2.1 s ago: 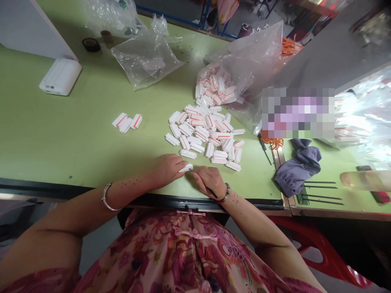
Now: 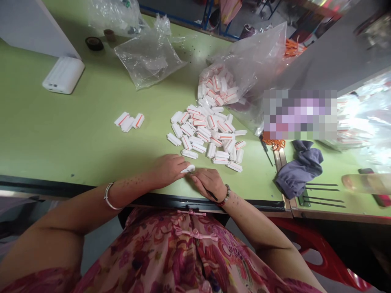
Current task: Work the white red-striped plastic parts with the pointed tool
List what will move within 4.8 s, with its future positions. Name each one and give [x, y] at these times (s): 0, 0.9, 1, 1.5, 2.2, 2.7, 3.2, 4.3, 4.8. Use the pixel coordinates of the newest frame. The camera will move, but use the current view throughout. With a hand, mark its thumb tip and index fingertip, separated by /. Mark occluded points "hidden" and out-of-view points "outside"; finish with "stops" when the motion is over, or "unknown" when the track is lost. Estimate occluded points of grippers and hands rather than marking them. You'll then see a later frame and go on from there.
right hand: [193, 178]/[189, 180] [191, 180]/[186, 180] [192, 181]/[186, 181] [190, 182]/[186, 182] [195, 179]/[192, 181] [195, 175]/[198, 181] [197, 176]/[197, 180] stops

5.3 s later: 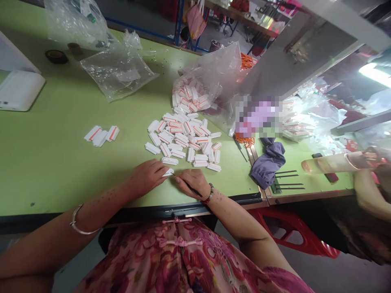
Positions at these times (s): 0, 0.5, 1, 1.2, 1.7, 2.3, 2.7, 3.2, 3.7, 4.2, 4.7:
white red-striped plastic part: [169, 173] [167, 171] [166, 172] [167, 172] [167, 173] [164, 172] [115, 143] [111, 143] stops
white red-striped plastic part: [152, 148] [152, 148] [152, 148] [152, 148] [152, 148] [152, 148] [152, 148] [153, 169] [164, 173] stops
left hand: [167, 176]/[168, 170] [166, 175]/[166, 170] [166, 175]/[167, 170] [166, 174]/[167, 171] [166, 175]/[167, 173] [163, 176]/[162, 173] [133, 153]/[132, 142] [152, 174]/[152, 167] [163, 176]/[167, 170] [161, 174]/[167, 168] [161, 174]/[162, 164]
right hand: [176, 180]/[177, 183] [179, 175]/[178, 176] [178, 178]/[180, 183] [177, 177]/[182, 186] [178, 178]/[182, 187] [179, 178]/[183, 187] [177, 181]/[183, 189] [177, 180]/[182, 188] [179, 178]/[184, 186] stops

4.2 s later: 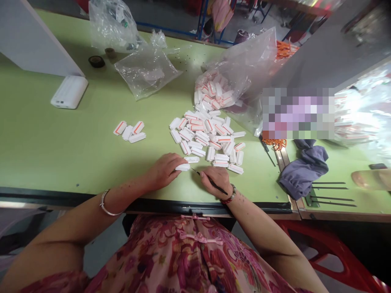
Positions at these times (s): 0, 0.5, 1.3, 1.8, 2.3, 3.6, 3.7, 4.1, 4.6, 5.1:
white red-striped plastic part: [183, 168] [182, 167] [183, 172] [184, 179] [182, 171] [184, 172] stops
left hand: [181, 170]/[187, 164] [180, 169]/[182, 160] [183, 174]/[182, 171] [184, 186]/[191, 170] [180, 174]/[180, 172] [184, 175]/[184, 169] stops

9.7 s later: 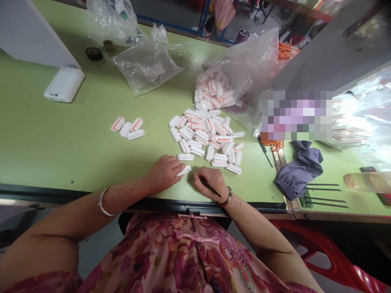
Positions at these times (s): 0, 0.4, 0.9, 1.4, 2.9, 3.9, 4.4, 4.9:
black pointed tool: [208, 185] [209, 185] [213, 181] [216, 174] [214, 187] stops
white red-striped plastic part: [185, 171] [184, 172] [163, 156] [141, 139] stops
white red-striped plastic part: [185, 156] [185, 156] [185, 156] [192, 169] stops
left hand: [182, 175]/[185, 167] [183, 176]/[184, 170] [168, 155]/[163, 146] [190, 172]/[188, 169] [192, 173]/[193, 167] stops
right hand: [195, 176]/[197, 181] [196, 176]/[197, 181] [200, 171]/[197, 172] [203, 167]/[200, 166] [202, 177]/[198, 175] stops

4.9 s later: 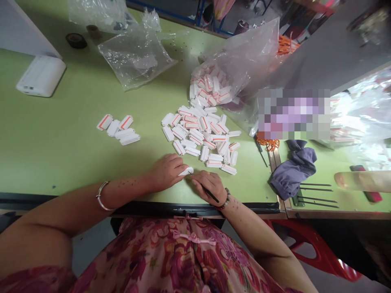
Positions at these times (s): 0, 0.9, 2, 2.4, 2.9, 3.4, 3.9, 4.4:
black pointed tool: [207, 191] [206, 194] hidden hidden [202, 194] [199, 196] [202, 195] [203, 195]
right hand: [194, 182]/[188, 180] [193, 182]/[188, 180] [186, 183]/[185, 178] [187, 183]/[185, 179] [189, 186]/[184, 182] [187, 186]/[182, 183] [190, 186]/[184, 182] [190, 184]/[186, 182]

